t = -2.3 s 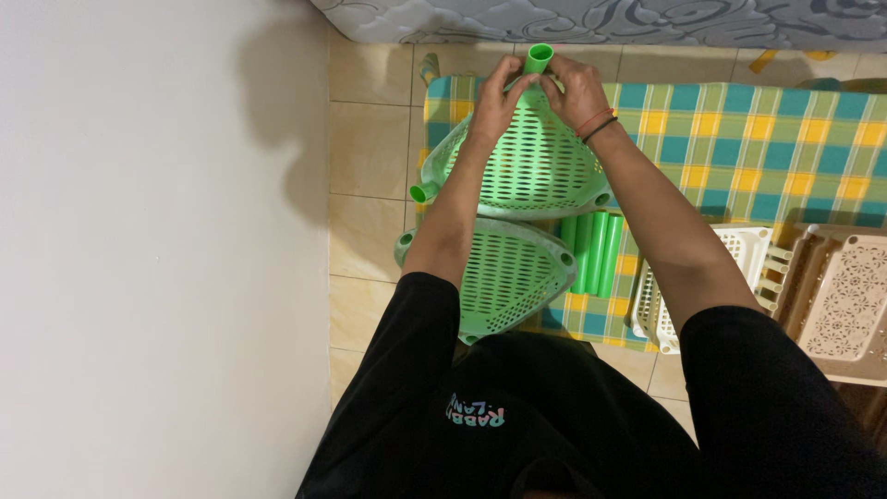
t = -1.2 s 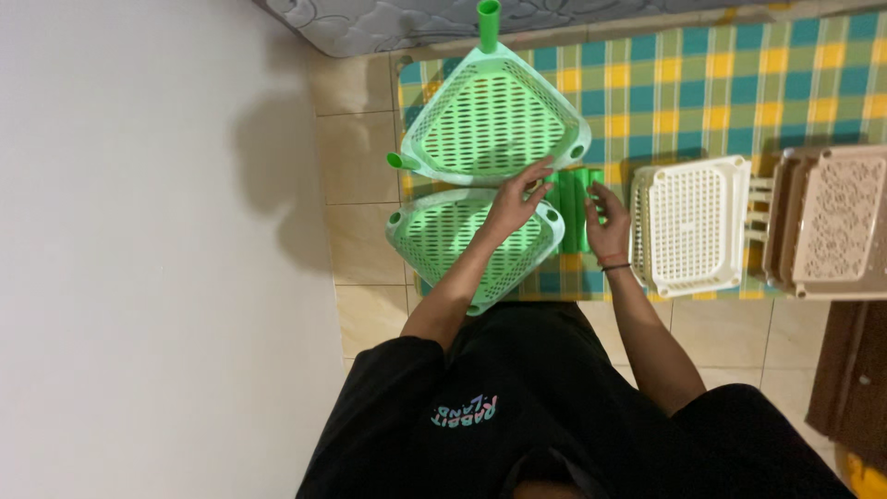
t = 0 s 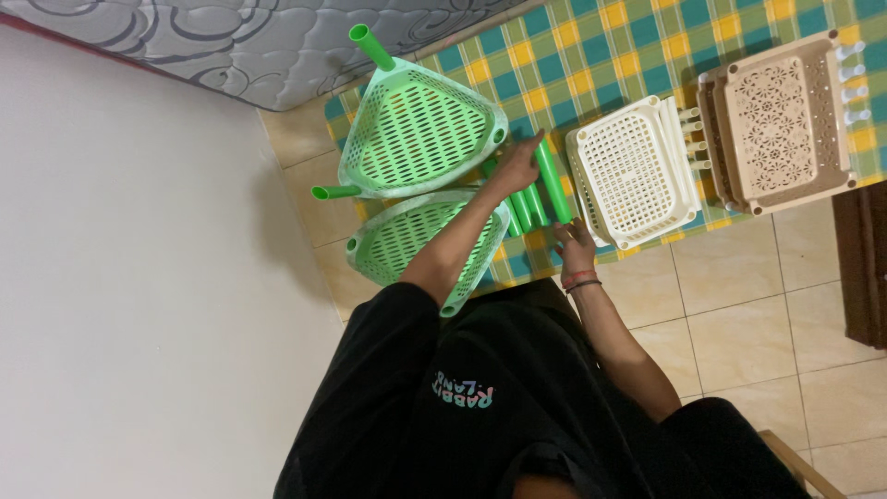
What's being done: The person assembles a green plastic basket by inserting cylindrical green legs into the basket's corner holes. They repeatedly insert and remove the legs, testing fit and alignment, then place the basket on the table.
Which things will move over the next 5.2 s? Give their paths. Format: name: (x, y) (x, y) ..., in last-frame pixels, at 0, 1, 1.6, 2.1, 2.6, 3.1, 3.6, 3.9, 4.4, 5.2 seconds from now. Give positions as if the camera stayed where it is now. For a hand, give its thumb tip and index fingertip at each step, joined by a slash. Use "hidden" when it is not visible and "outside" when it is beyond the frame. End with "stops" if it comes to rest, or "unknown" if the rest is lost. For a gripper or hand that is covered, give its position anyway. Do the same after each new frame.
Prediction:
green cylindrical leg: (553, 180) (448, 233) (419, 269) (425, 281) (417, 292) (420, 291) (432, 281) (428, 280) (426, 275) (443, 285)
left hand: (532, 163)/(542, 128) (405, 269)/(374, 239) (426, 259)/(405, 232) (432, 265)/(417, 241) (454, 288)/(424, 253) (420, 317)/(389, 292) (401, 305)/(383, 284) (389, 296)/(379, 278) (387, 293)/(369, 276) (447, 282)/(431, 263)
right hand: (557, 228)/(574, 218) (499, 253)/(521, 212) (428, 325)/(427, 302) (434, 307)/(423, 279) (417, 310)/(397, 292) (440, 291)/(413, 275) (477, 282)/(458, 239) (481, 290)/(466, 256) (480, 271)/(469, 247) (448, 312)/(442, 284)

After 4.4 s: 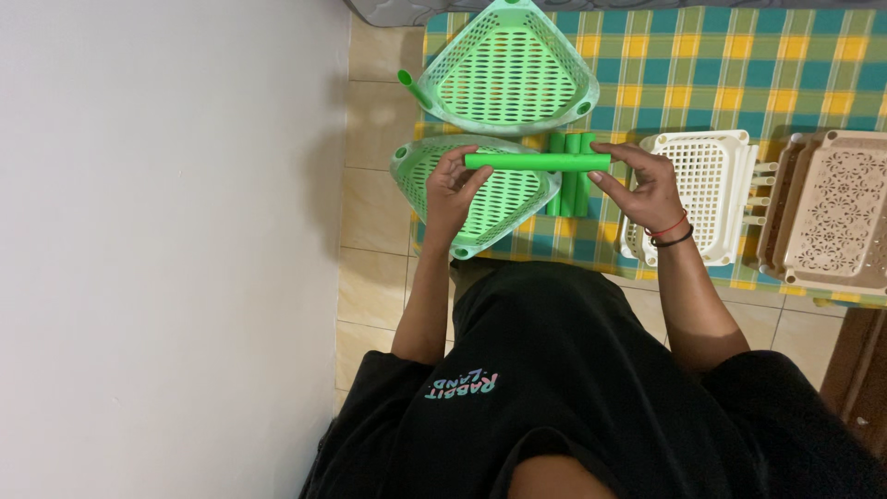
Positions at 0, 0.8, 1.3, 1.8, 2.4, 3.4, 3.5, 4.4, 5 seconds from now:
green cylindrical leg: (538, 162) (552, 176) (553, 184) (567, 171) (581, 95) (584, 83) (587, 83) (584, 95) (582, 95)
left hand: (489, 170)/(479, 146) (544, 186)/(543, 156) (547, 191)/(556, 154) (557, 175)/(566, 149) (572, 111)/(579, 86) (576, 104)/(578, 81) (578, 105)/(581, 80) (577, 108)/(572, 97) (575, 109)/(576, 92)
right hand: (593, 175)/(594, 147) (555, 196)/(562, 165) (551, 210)/(556, 169) (564, 176)/(578, 151) (578, 104)/(595, 84) (581, 91)/(592, 73) (583, 91)/(594, 77) (583, 101)/(596, 80) (580, 104)/(596, 79)

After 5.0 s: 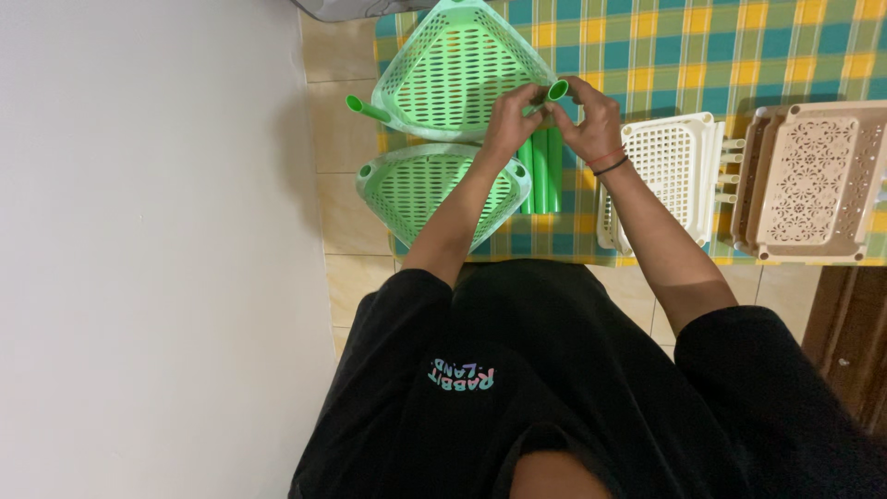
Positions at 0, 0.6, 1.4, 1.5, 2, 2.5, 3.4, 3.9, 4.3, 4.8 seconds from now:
green triangular basket with legs: (462, 73) (462, 73) (468, 87) (470, 82) (463, 78) (453, 87) (458, 131) (467, 128) (484, 127) (470, 109)
green cylindrical leg: (552, 94) (557, 104) (574, 95) (574, 96) (578, 91) (597, 71) (609, 37) (626, 21) outside outside
green cylindrical leg: hidden hidden hidden hidden outside outside (457, 6) (449, 2) (437, 7) (384, 12)
left hand: (547, 107)/(546, 90) (475, 178)/(463, 157) (408, 142)/(372, 110) (409, 132)/(372, 98) (407, 127)/(385, 97) (389, 126)/(365, 95) (376, 136)/(369, 109) (364, 126)/(377, 118) (392, 159)/(400, 128) (437, 169)/(410, 125)
right hand: (550, 105)/(564, 78) (563, 153)/(585, 117) (558, 122)/(590, 83) (552, 117)/(579, 79) (546, 120)/(568, 89) (561, 118)/(589, 81) (583, 121)/(611, 97) (600, 103)/(617, 75) (621, 78)/(625, 50) (541, 117)/(577, 79)

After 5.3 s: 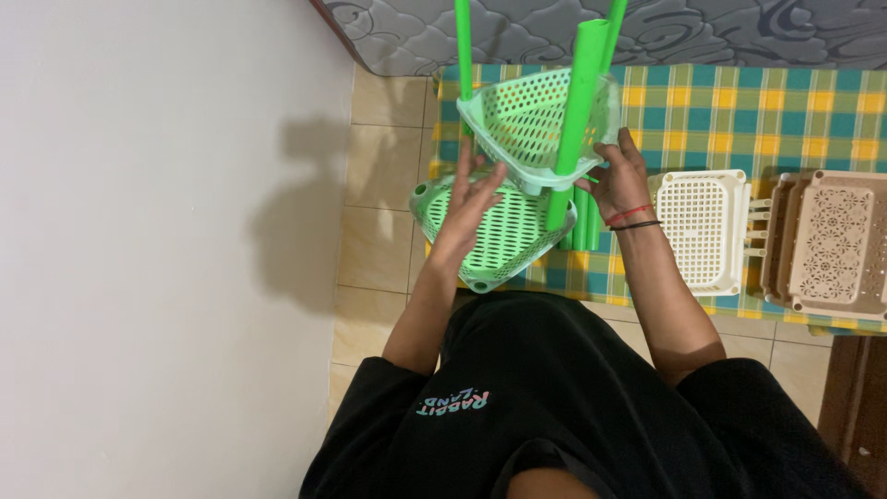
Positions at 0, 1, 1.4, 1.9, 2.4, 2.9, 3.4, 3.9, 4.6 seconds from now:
green triangular basket with legs: (541, 128) (539, 153) (542, 144) (540, 130) (554, 131) (543, 138) (522, 137) (511, 124) (509, 115)
green cylindrical leg: (614, 35) (546, 46) (515, 41) (475, 18) (477, 25) (442, 46) (416, 54) (394, 70) (398, 94)
green cylindrical leg: (463, 49) (439, 88) (451, 89) (470, 89) (490, 99) (529, 115) (555, 108) (552, 88) (599, 73)
left hand: (501, 168)/(465, 139) (470, 170)/(463, 140) (485, 170)/(471, 145) (511, 162)/(484, 144) (513, 158)/(478, 126) (461, 131)/(433, 117) (463, 144)/(429, 125) (465, 147)/(418, 142) (498, 152)/(435, 163)
right hand: (600, 147)/(620, 126) (620, 142)/(605, 133) (672, 125)/(635, 126) (592, 169)/(613, 138) (571, 165)/(596, 148) (596, 169)/(606, 151) (599, 156)/(606, 124) (557, 177)/(597, 129) (535, 159)/(562, 129)

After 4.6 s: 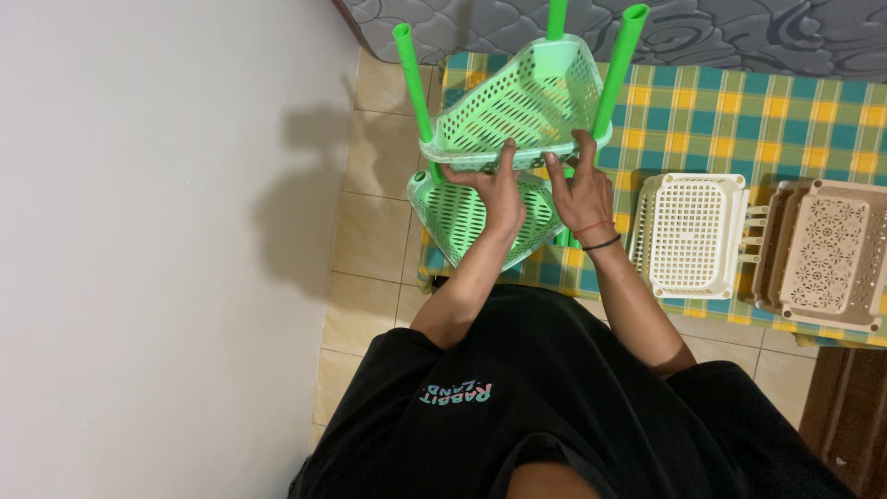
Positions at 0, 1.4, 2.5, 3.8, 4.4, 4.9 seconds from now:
green triangular basket with legs: (524, 111) (542, 111) (559, 136) (540, 88) (542, 75) (544, 80)
green cylindrical leg: (413, 83) (460, 109) (639, 164) (652, 103) (636, 90) (632, 98)
green cylindrical leg: (618, 72) (662, 68) (663, 71) (545, 16) stops
left hand: (511, 147)/(445, 156) (501, 181)/(477, 144) (514, 152)/(472, 119) (461, 134)/(439, 114) (471, 124)/(449, 106) (473, 131)/(452, 112)
right hand: (548, 156)/(576, 128) (579, 149)/(608, 121) (618, 172)/(620, 161) (670, 86)/(629, 104) (675, 104)/(629, 114) (665, 115)/(624, 126)

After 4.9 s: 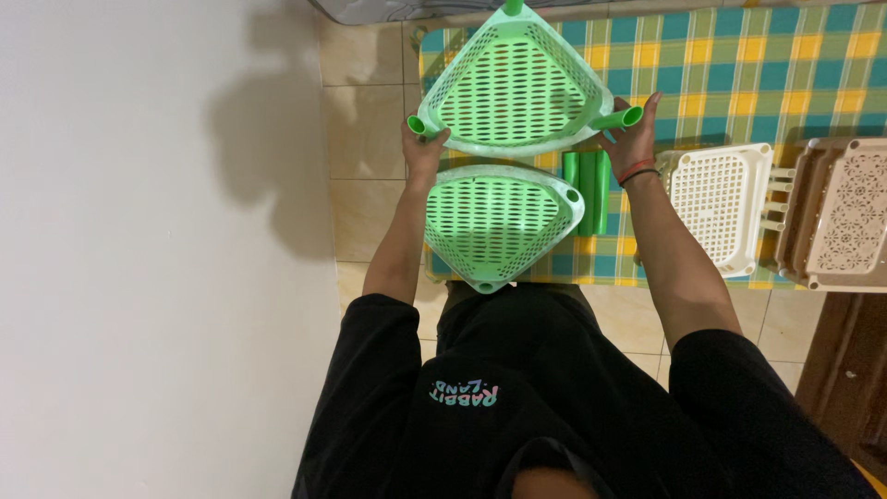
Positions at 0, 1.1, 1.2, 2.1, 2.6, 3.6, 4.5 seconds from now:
green triangular basket with legs: (516, 89) (529, 123) stops
green cylindrical leg: (617, 119) (632, 159) stops
green cylindrical leg: (514, 7) hidden hidden (549, 120) stops
green triangular basket without legs: (495, 223) (496, 228) (497, 226) (525, 232) (547, 231) (548, 218) (573, 224)
left hand: (448, 133)/(421, 113) (429, 222)/(412, 204) (426, 224)/(411, 207) (435, 241)/(429, 217) (430, 231)/(437, 212) (452, 242)/(439, 223) (491, 257)/(464, 212)
right hand: (661, 98)/(616, 103) (571, 215)/(586, 200) (572, 215)/(586, 199) (634, 215)/(647, 194) (678, 225)/(667, 189) (664, 197)/(647, 180) (655, 211)/(663, 192)

